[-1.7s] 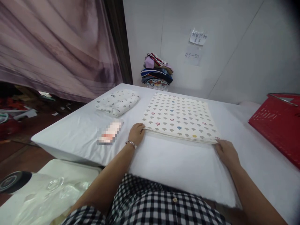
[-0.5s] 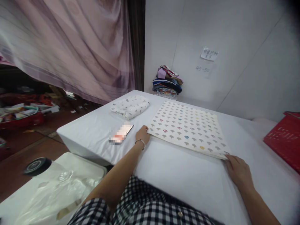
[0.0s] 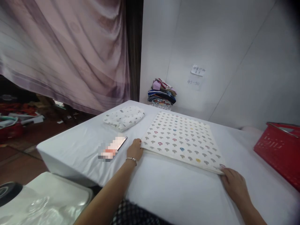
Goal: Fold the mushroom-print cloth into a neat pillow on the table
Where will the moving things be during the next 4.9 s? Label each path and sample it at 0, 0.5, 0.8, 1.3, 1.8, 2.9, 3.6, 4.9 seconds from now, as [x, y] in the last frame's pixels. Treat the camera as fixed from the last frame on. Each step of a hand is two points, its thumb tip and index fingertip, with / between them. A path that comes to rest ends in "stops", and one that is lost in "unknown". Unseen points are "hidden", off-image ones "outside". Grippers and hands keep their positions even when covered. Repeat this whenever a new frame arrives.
left hand: [140, 148]/[141, 143] [142, 147]/[141, 144] [140, 147]/[140, 144] [142, 148]/[142, 145] [141, 148]/[141, 145] [165, 159]/[169, 152] [165, 149]/[169, 147] [146, 155]/[152, 154]
right hand: [224, 175]/[221, 171] [220, 174]/[216, 167] [219, 176]/[215, 170] [211, 172]/[207, 166] [210, 172]/[206, 168] [196, 163]/[190, 160] [198, 164]/[192, 159] [227, 184]/[218, 173]

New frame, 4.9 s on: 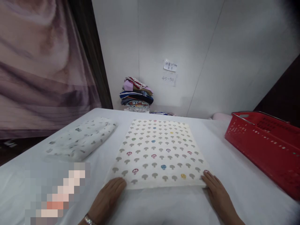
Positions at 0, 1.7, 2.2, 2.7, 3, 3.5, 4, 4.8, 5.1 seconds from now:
left hand: [117, 190]/[126, 185] [127, 173]/[126, 159] unknown
right hand: [210, 186]/[201, 177] [188, 127]/[190, 126] [184, 124]/[186, 124] [180, 122]/[182, 117] [173, 133]/[174, 125] [173, 138]/[174, 129] [189, 115]/[190, 112] [185, 145]/[186, 140] [192, 153]/[193, 147]

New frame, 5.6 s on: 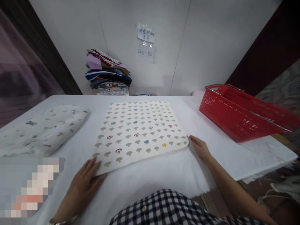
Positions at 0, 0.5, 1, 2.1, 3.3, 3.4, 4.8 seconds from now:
left hand: [101, 176]/[100, 162] [94, 177]/[100, 165] [114, 168]/[118, 161] [119, 162]/[123, 161] [118, 145]/[114, 140] [117, 143]/[110, 137] [120, 124]/[112, 120]
right hand: [192, 142]/[190, 137] [189, 145]/[184, 140] [173, 154]/[169, 149] [156, 157]/[152, 154] [159, 133]/[160, 127] [163, 130]/[165, 124] [159, 116]/[162, 113]

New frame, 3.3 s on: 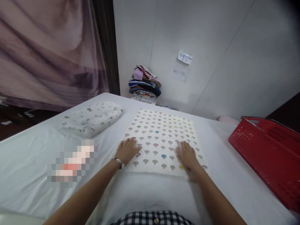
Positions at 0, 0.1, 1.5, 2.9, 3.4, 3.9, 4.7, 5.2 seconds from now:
left hand: [140, 148]/[137, 141] [139, 145]/[135, 137] [145, 128]/[139, 123] [150, 115]/[145, 112] [155, 114]/[151, 111] [146, 113]/[143, 110] [143, 131]/[140, 124] [135, 148]/[132, 138]
right hand: [178, 150]/[180, 144] [183, 148]/[186, 142] [181, 132]/[185, 129] [177, 121]/[180, 119] [171, 118]/[173, 115] [183, 121]/[186, 120] [182, 138]/[183, 133] [190, 162]/[188, 153]

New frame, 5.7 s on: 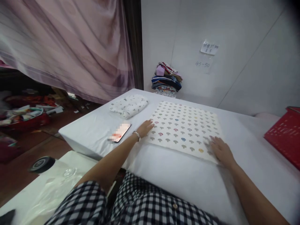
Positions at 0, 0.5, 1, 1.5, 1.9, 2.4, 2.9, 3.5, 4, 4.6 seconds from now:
left hand: [153, 125]/[153, 123] [149, 143]/[152, 139] [150, 142]/[152, 139] [160, 145]/[160, 147] [160, 145]/[160, 146] [160, 145]/[160, 146] [146, 142]/[147, 139] [144, 139]/[147, 138] [141, 140]/[143, 137] [143, 141]/[144, 136]
right hand: [210, 143]/[210, 138] [171, 150]/[168, 146] [170, 145]/[167, 144] [170, 145]/[167, 143] [170, 145]/[166, 145] [168, 145]/[166, 145] [169, 144]/[167, 144] [169, 144]/[167, 143] [168, 144]/[167, 143] [166, 146]/[163, 145]

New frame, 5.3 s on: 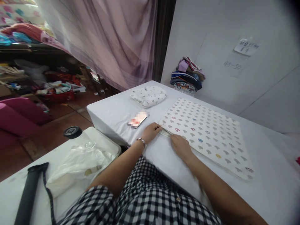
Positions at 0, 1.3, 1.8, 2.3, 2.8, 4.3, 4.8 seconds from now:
right hand: [173, 141]/[170, 139] [170, 137]/[170, 138] [168, 137]/[167, 138] [165, 134]/[164, 134] [160, 133]/[159, 133] [177, 141]/[176, 136] [181, 139]/[178, 137]

